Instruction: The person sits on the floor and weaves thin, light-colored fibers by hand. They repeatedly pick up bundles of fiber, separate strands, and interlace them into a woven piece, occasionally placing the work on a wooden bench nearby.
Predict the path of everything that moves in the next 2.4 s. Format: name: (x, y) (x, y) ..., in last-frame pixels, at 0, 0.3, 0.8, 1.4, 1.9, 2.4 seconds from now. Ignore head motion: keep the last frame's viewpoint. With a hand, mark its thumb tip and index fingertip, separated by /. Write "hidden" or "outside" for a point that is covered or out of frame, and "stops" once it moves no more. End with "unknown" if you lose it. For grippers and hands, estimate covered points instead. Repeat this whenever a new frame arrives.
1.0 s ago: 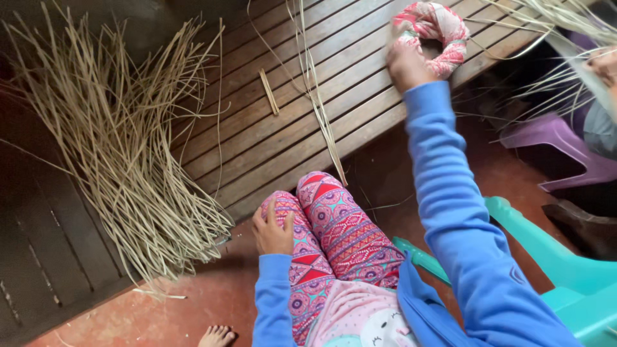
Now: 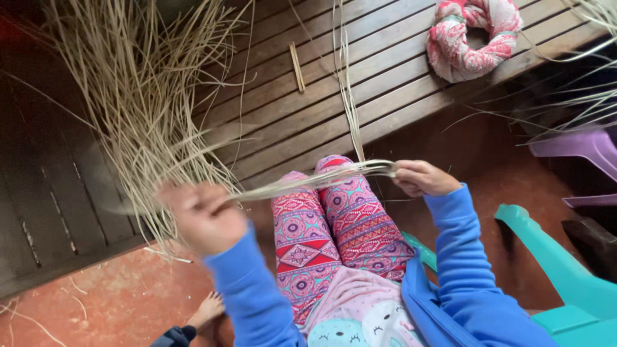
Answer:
small bundle of pale fibers: (304, 182) (284, 160) (409, 52) (399, 44) (380, 64) (391, 95)
left hand: (201, 195)/(167, 180) (24, 269)/(65, 263) (313, 167)/(302, 144) (318, 204)/(311, 187) (316, 201)/(309, 188) (314, 198)/(308, 185)
right hand: (396, 170)/(395, 184) (395, 172)/(399, 181) (391, 110)/(388, 112) (386, 80)/(388, 87) (371, 108)/(367, 114) (387, 121)/(384, 137)

